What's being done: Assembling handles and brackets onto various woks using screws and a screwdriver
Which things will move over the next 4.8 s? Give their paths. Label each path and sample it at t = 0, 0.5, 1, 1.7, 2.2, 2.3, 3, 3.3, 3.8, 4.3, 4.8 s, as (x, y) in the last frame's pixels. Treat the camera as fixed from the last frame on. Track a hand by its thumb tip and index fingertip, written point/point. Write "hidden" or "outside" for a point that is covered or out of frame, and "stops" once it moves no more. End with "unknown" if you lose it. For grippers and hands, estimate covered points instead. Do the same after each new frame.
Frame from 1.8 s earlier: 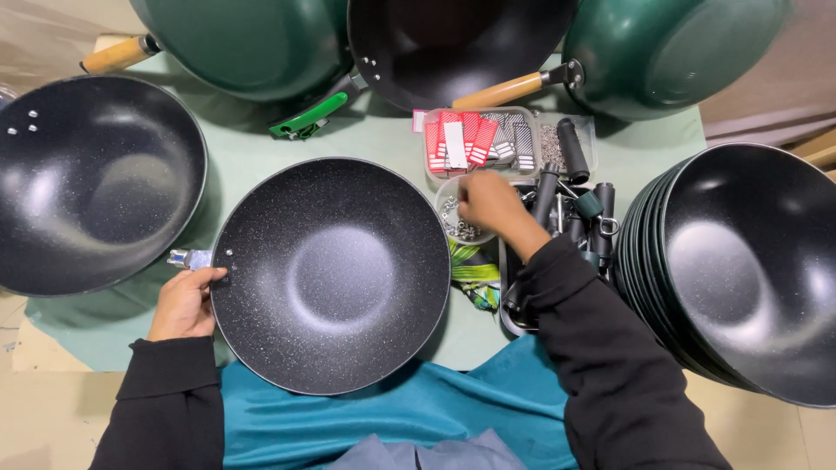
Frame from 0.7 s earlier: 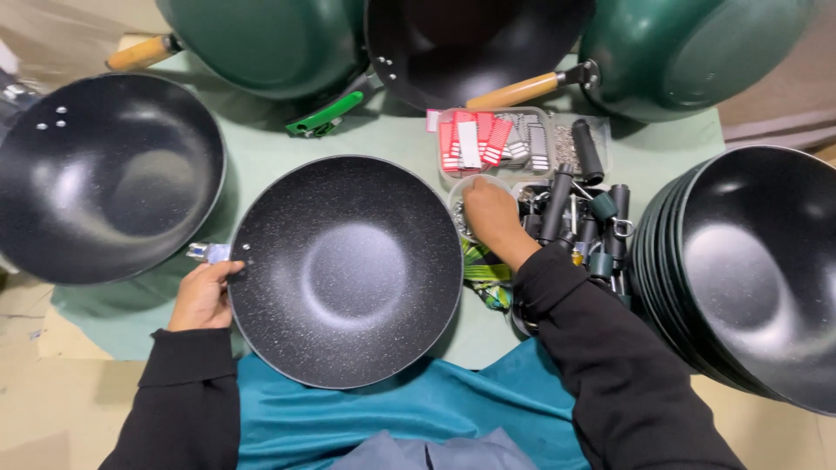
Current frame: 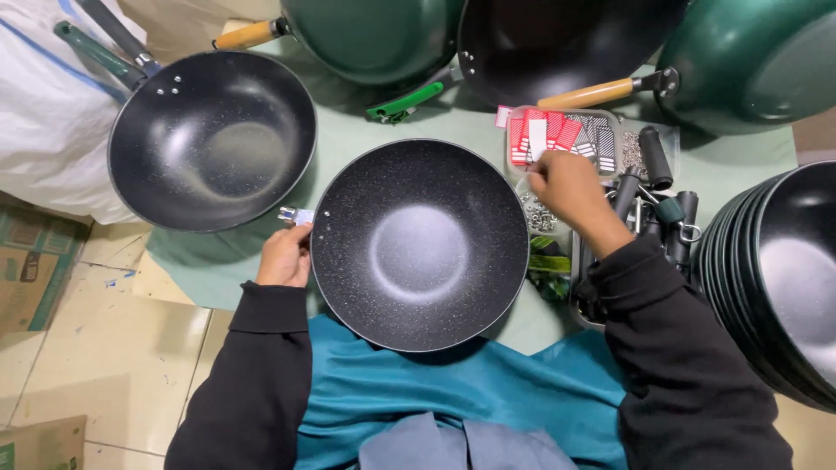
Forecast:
small silver screw: (529, 168) (321, 221) (311, 231) (333, 225) (329, 228) (330, 228) (327, 229) (326, 229) (327, 232) stops
left hand: (309, 223)/(304, 225) (311, 229)/(303, 225) (311, 231)/(310, 224) (308, 225)/(308, 222) (313, 228)/(312, 222) (314, 229)/(312, 222) (314, 227)/(312, 217) (315, 227)/(312, 216) (316, 234)/(314, 221) stops
right hand: (532, 178)/(539, 177) (328, 226)/(331, 225) (315, 235)/(317, 234) (335, 225)/(338, 222) (332, 230)/(334, 223) (332, 230)/(334, 222) (330, 232)/(331, 224) (331, 232)/(332, 227) (331, 234)/(333, 230) (329, 235)/(331, 230) (329, 240)/(329, 235)

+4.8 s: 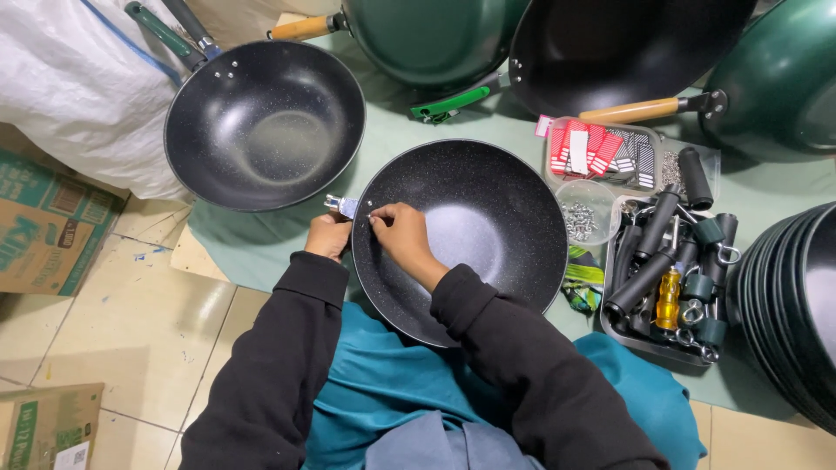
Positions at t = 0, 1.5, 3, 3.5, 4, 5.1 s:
right hand: (375, 222)/(374, 217) (349, 265)/(372, 219) stops

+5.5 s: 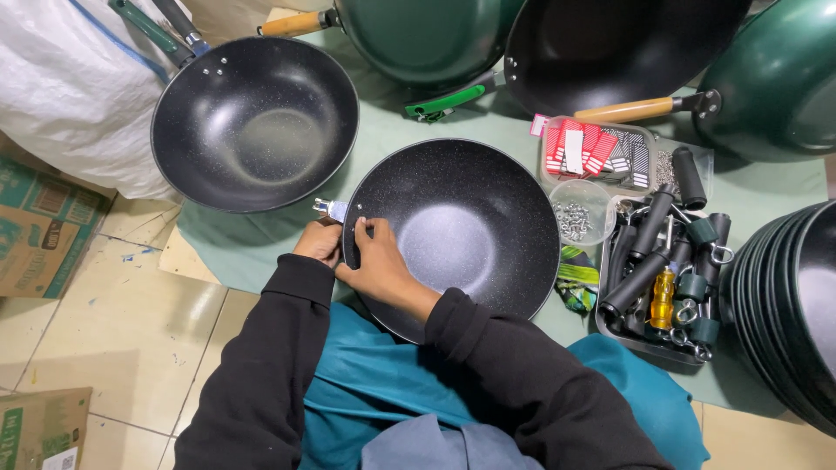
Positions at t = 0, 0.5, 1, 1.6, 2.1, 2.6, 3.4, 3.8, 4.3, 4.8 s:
green wok with black speckled interior: (451, 240) (451, 239) (451, 240) (450, 236) (449, 235) (437, 224) (500, 159) (500, 162) (505, 171) (513, 172)
shiny metal handle bracket: (330, 209) (330, 208) (332, 207) (334, 205) (336, 203) (324, 193) (601, 99) (610, 112) (609, 137) (617, 141)
left hand: (347, 236)/(349, 227) (349, 228)/(349, 214) (345, 227)/(343, 217) (354, 229)/(353, 216) (354, 225)/(352, 218) (341, 212)/(340, 204) (570, 109)/(563, 103) (580, 118)/(577, 111) (587, 126)/(594, 127) (599, 132)/(593, 129)
right hand: (342, 268)/(363, 221) (343, 268)/(363, 222) (342, 265)/(363, 219) (340, 262)/(363, 217) (348, 265)/(364, 217) (348, 267)/(355, 207) (536, 193)/(545, 150) (556, 195)/(564, 153) (581, 166)/(581, 156) (589, 167)/(591, 162)

